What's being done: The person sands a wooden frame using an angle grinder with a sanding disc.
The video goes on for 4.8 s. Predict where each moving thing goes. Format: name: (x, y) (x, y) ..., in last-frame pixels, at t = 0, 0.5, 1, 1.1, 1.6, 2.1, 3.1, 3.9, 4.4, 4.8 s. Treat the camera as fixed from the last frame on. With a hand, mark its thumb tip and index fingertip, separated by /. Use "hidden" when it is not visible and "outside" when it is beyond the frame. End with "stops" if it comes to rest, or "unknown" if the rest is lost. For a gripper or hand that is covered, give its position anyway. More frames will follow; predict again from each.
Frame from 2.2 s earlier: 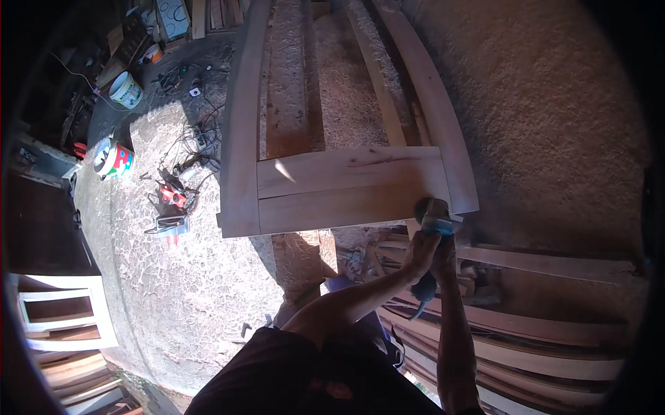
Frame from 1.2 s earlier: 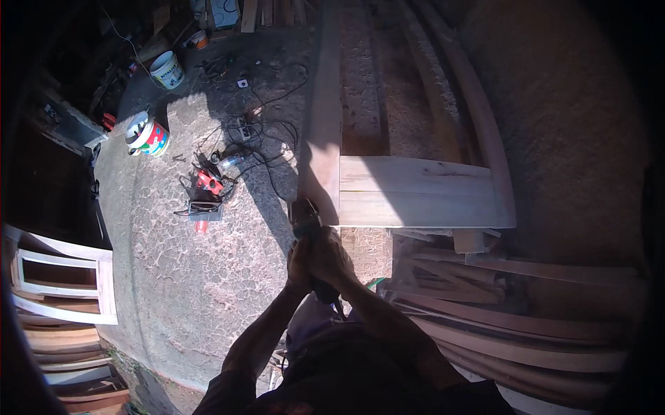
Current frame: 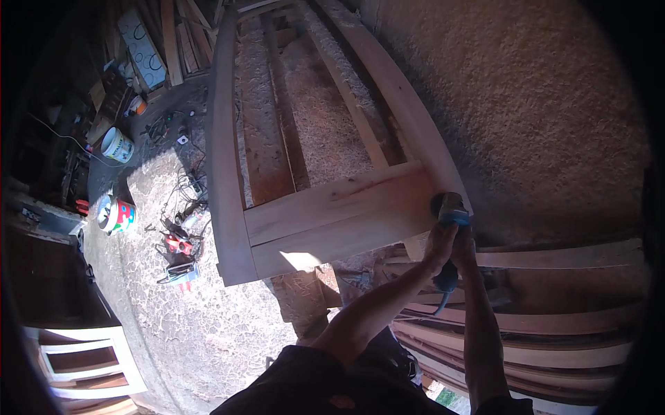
blue corded angle grinder: (450, 234) (350, 243) (246, 268) (252, 265) (373, 219) (437, 194) (276, 228) (331, 212) (412, 192) (437, 195)
left hand: (452, 223)/(450, 226) (346, 242)/(348, 238) (239, 265)/(255, 255) (246, 260)/(262, 252) (366, 210)/(373, 211) (438, 184)/(438, 187) (268, 225)/(279, 221) (322, 206)/(330, 206) (409, 180)/(412, 181) (436, 182)/(437, 186)
right hand: (441, 232)/(458, 224) (340, 246)/(362, 235) (242, 267)/(257, 256) (248, 264)/(263, 253) (363, 216)/(384, 210) (427, 191)/(446, 187) (264, 233)/(287, 220) (314, 212)/(341, 204) (402, 189)/(422, 184) (425, 189)/(444, 185)

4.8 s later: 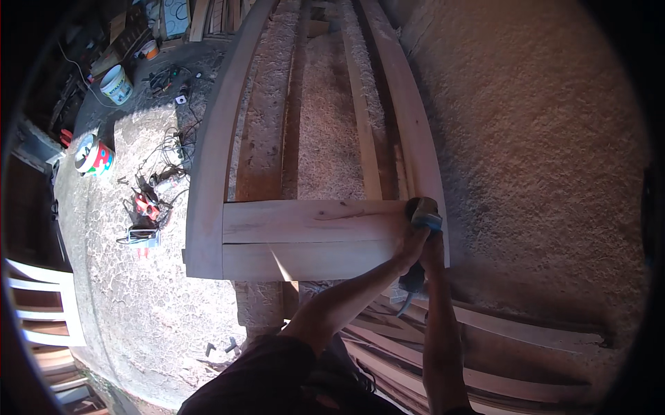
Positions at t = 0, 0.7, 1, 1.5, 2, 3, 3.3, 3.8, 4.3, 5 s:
blue corded angle grinder: (421, 239) (274, 229) (271, 234) (397, 230) (403, 248) (234, 249) (335, 235) (431, 271) (415, 296) (365, 302)
left hand: (424, 227)/(423, 230) (265, 222)/(275, 224) (263, 228)/(276, 224) (398, 221)/(398, 222) (404, 241)/(405, 243) (225, 244)/(243, 239) (329, 227)/(337, 227) (346, 216)/(337, 192) (335, 269)/(330, 254) (302, 367)/(309, 353)
right hand: (411, 231)/(429, 231) (259, 229)/(287, 219) (261, 234)/(287, 228) (389, 226)/(408, 226) (391, 246)/(413, 242) (224, 247)/(247, 239) (325, 233)/(348, 230) (431, 263)/(437, 257) (415, 293)/(418, 285) (369, 309)/(364, 297)

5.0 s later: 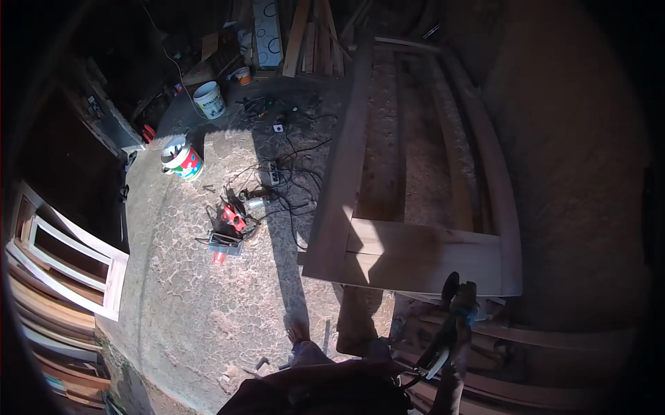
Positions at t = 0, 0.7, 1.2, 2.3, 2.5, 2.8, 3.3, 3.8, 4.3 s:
blue corded angle grinder: (457, 316) (388, 294) (378, 217) (412, 123) (411, 100) (409, 73) (406, 62) (421, 46) (430, 36)
left hand: (386, 377)/(393, 366) (234, 273)/(235, 272) (185, 168)/(184, 163) (286, 69)/(292, 67) (301, 65)/(304, 66) (333, 62)/(331, 63) (365, 46)/(361, 49) (388, 45)/(388, 45) (363, 53)/(361, 57)
right hand: (461, 321)/(455, 315) (404, 288)/(387, 284) (398, 213)/(383, 206) (424, 121)/(422, 120) (421, 101)/(418, 96) (417, 73)/(414, 69) (411, 59)/(408, 65) (418, 42)/(425, 49) (430, 33)/(432, 38)

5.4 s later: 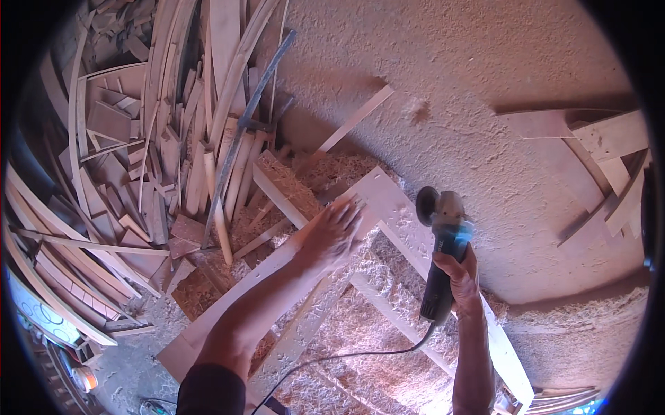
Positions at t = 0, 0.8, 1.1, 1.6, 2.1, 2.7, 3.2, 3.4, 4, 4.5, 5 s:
blue corded angle grinder: (447, 252) (407, 200) (403, 201) (380, 226) (324, 275) (249, 340) (198, 373) (203, 370) (289, 296) (344, 248) (401, 211)
left hand: (363, 236)/(359, 209) (413, 177)/(411, 191) (407, 185)/(402, 195) (379, 209)/(383, 217) (321, 262)/(326, 264) (238, 334)/(250, 324) (187, 370)/(195, 356) (192, 366)/(201, 351) (285, 287)/(296, 281) (345, 236)/(349, 234) (402, 197)/(396, 205)
right hand: (439, 255)/(445, 238) (394, 190)/(406, 187) (389, 194)/(403, 191) (363, 226)/(383, 212) (307, 281)/(332, 254) (231, 350)/(248, 314) (185, 380)/(196, 346) (190, 375)/(202, 347) (272, 304)/(295, 275) (328, 253)/(352, 234) (385, 211)/(402, 203)

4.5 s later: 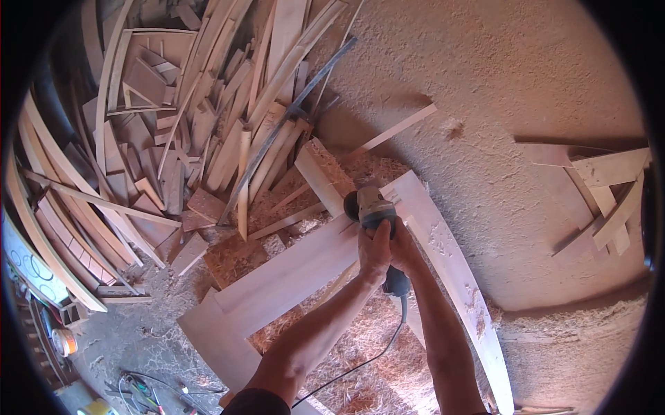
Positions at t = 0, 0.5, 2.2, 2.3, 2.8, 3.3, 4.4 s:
blue corded angle grinder: (381, 233) (427, 211) (332, 302) (316, 313) (236, 358) (285, 336) (431, 231)
left hand: (386, 222)/(386, 222) (430, 198)/(421, 206) (330, 295)/(330, 292) (315, 307)/(316, 302) (225, 357)/(232, 341) (279, 329)/(286, 316) (436, 221)/(427, 226)
right hand: (370, 234)/(387, 223) (416, 208)/(428, 205) (313, 312)/(333, 286) (298, 321)/(319, 292) (222, 367)/(236, 334) (270, 341)/(292, 307) (421, 231)/(435, 223)

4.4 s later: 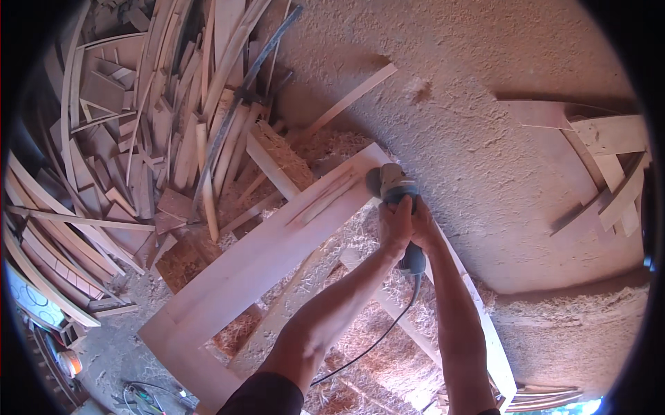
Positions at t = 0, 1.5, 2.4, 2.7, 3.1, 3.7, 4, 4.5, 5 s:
blue corded angle grinder: (403, 212) (275, 337) (290, 324) (366, 250) (385, 229) (225, 343) (223, 345) (379, 245) (426, 414)
left hand: (408, 199)/(399, 205) (268, 333)/(273, 324) (283, 322)/(294, 308) (371, 239)/(375, 239) (384, 214)/(385, 223) (216, 345)/(227, 326) (217, 346)/(227, 329) (372, 238)/(371, 238) (296, 395)/(299, 381)
right hand: (390, 213)/(408, 201) (261, 344)/(275, 306) (275, 330)/(297, 293) (352, 254)/(372, 235) (368, 232)/(389, 217) (220, 353)/(231, 312) (222, 354)/(231, 312) (366, 241)/(383, 229) outside/(426, 398)

